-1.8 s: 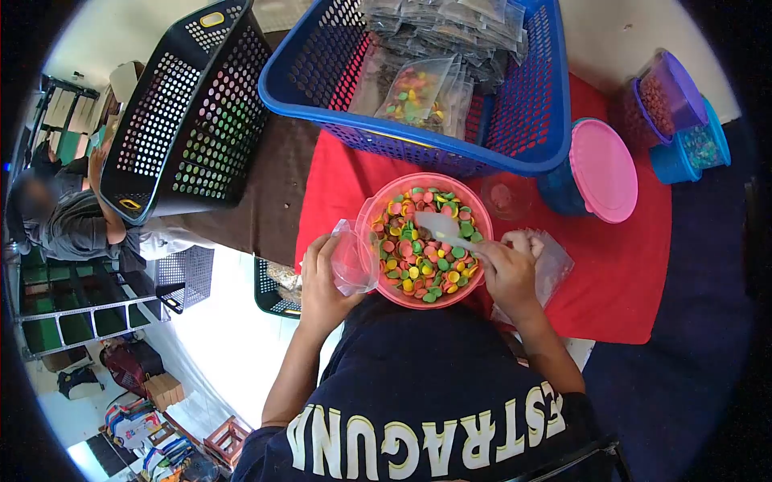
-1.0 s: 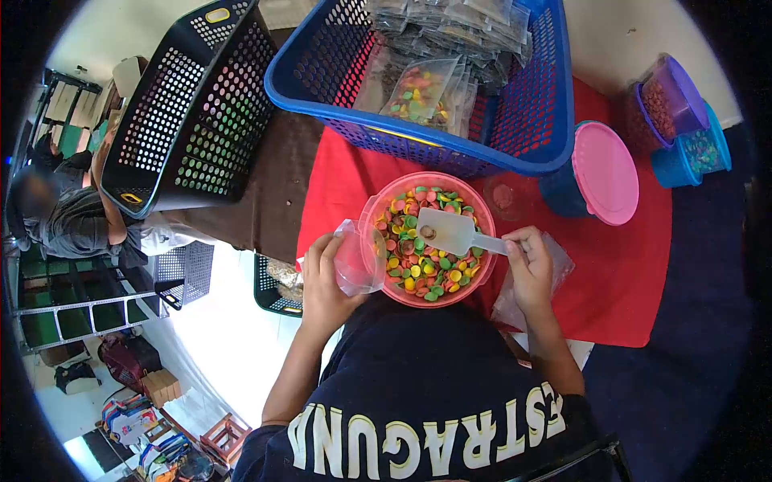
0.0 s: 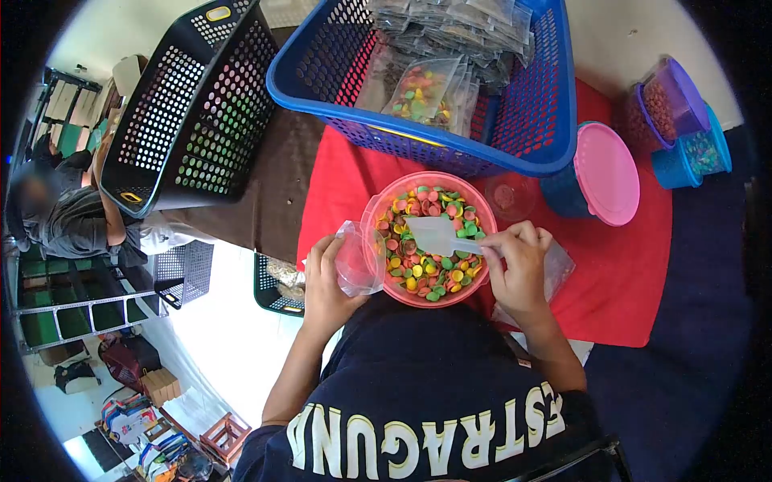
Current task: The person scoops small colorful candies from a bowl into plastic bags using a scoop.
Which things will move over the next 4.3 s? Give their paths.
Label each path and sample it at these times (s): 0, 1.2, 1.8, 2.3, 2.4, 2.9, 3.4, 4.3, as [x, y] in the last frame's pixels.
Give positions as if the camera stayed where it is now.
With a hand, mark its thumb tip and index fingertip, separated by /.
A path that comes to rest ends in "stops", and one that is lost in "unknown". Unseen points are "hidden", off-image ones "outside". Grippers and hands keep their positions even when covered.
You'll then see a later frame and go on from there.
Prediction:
translucent white plastic scoop: [443, 237] [443, 251] [433, 254] [427, 254] [423, 254] [435, 245] [425, 264] [431, 260]
right hand: [481, 249]/[482, 243] [473, 265]/[474, 258] [468, 260]/[468, 254] [465, 259]/[466, 253] [462, 260]/[463, 254] [484, 257]/[487, 250] [453, 277]/[455, 272] [457, 272]/[460, 267]

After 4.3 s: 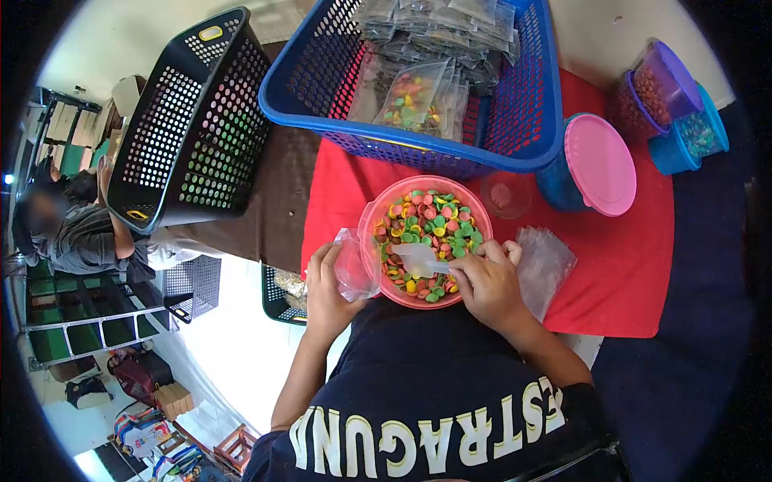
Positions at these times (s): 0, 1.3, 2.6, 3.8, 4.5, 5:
translucent white plastic scoop: [426, 261] [421, 253] [446, 229] [421, 242] [412, 243] [409, 245]
right hand: [453, 272]/[454, 267] [452, 260]/[454, 255] [471, 248]/[470, 244] [456, 244]/[459, 237] [445, 244]/[448, 239] [443, 246]/[446, 239]

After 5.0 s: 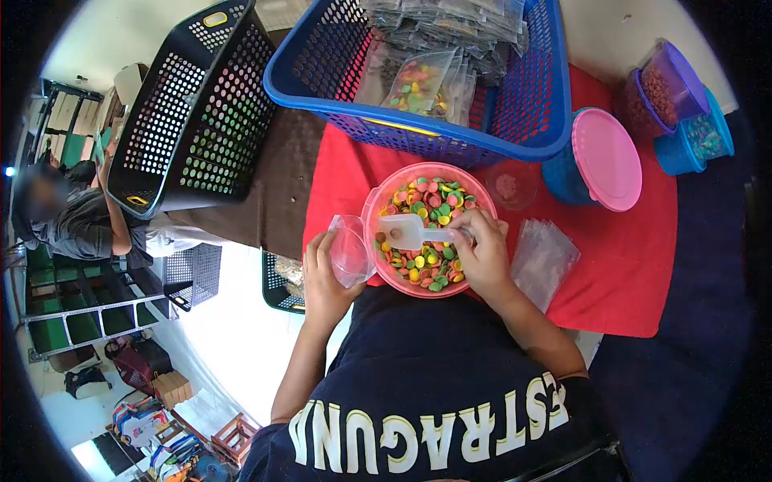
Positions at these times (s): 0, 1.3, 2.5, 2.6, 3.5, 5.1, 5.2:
translucent white plastic scoop: [414, 233] [407, 242] [472, 229] [469, 232] [437, 222] [469, 228] [463, 230]
clear plastic bag: [350, 251] [357, 254] [366, 253] stops
right hand: [449, 234]/[452, 228] [451, 258]/[454, 250] [515, 216]/[514, 218] [513, 218]/[512, 219] [471, 225]/[475, 220] [492, 224]/[496, 221] [487, 225]/[491, 223]

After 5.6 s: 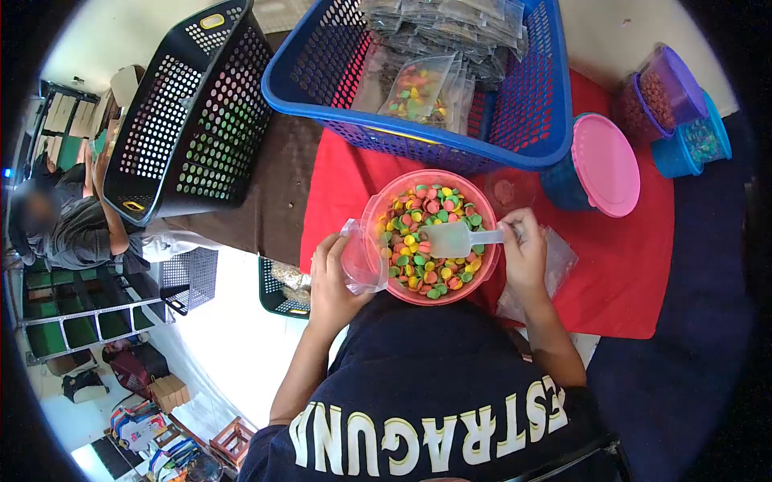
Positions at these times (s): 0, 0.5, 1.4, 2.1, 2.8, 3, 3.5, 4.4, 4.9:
translucent white plastic scoop: [460, 240] [462, 240] [431, 256] [426, 253] [425, 255] [427, 253] [422, 262] [410, 273] [483, 243]
clear plastic bag: [363, 258] [363, 259] [364, 259] [363, 259] [363, 259] [363, 259] [362, 261] [355, 276] [296, 275]
right hand: [497, 226]/[501, 224] [499, 230]/[503, 228] [467, 246]/[473, 242] [463, 245]/[468, 240] [462, 246]/[466, 241] [462, 246]/[467, 242] [457, 251]/[462, 246] [462, 301]/[471, 296] [523, 249]/[530, 244]

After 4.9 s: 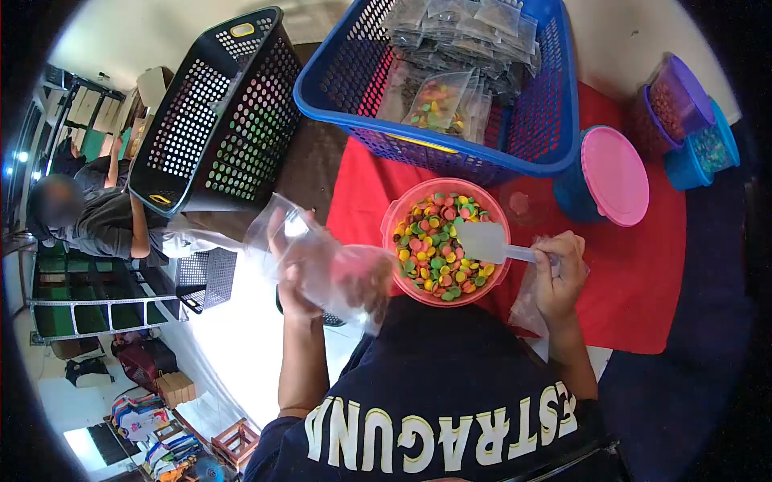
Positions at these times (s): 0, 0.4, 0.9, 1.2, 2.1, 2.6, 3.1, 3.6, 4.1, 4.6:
translucent white plastic scoop: [495, 245] [495, 232] [455, 255] [481, 243] [465, 251] [490, 247] [490, 234] [492, 245] [496, 245] [479, 238]
clear plastic bag: [320, 265] [318, 253] [374, 251] [382, 246] [397, 242] stops
left hand: [279, 278]/[279, 210] [337, 264]/[277, 219] [381, 274]/[359, 228] [389, 271]/[371, 225] [401, 262]/[373, 221] stops
right hand: [532, 251]/[538, 245] [519, 236]/[524, 232] [486, 237]/[489, 234] [495, 240]/[505, 235] [457, 287]/[457, 273] [468, 278]/[473, 271] [475, 249]/[480, 248] [507, 228]/[511, 233] [531, 221]/[530, 226] [501, 240]/[500, 234]

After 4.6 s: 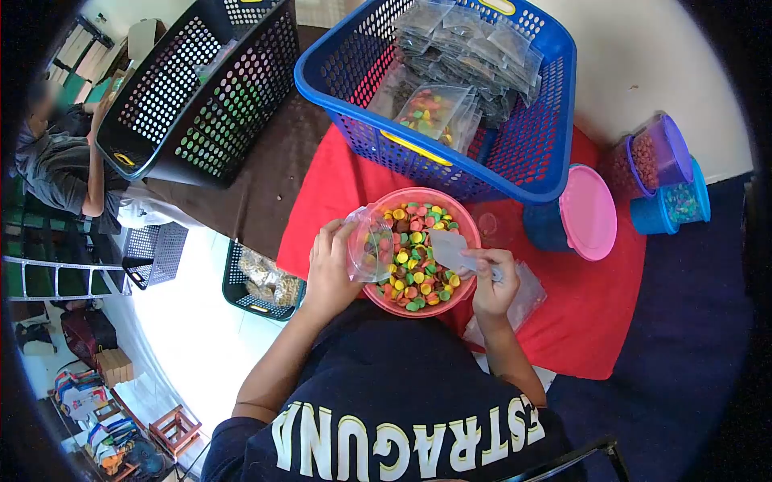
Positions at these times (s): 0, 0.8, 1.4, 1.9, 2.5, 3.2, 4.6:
translucent white plastic scoop: [457, 253] [430, 235] [424, 234] [449, 240] [437, 254] [438, 255] [429, 234]
right hand: [479, 258]/[478, 253] [448, 246]/[456, 243] [451, 239]/[445, 232] [478, 244]/[474, 239] [467, 257]/[465, 251] [459, 260]/[458, 257] [447, 239]/[450, 236]

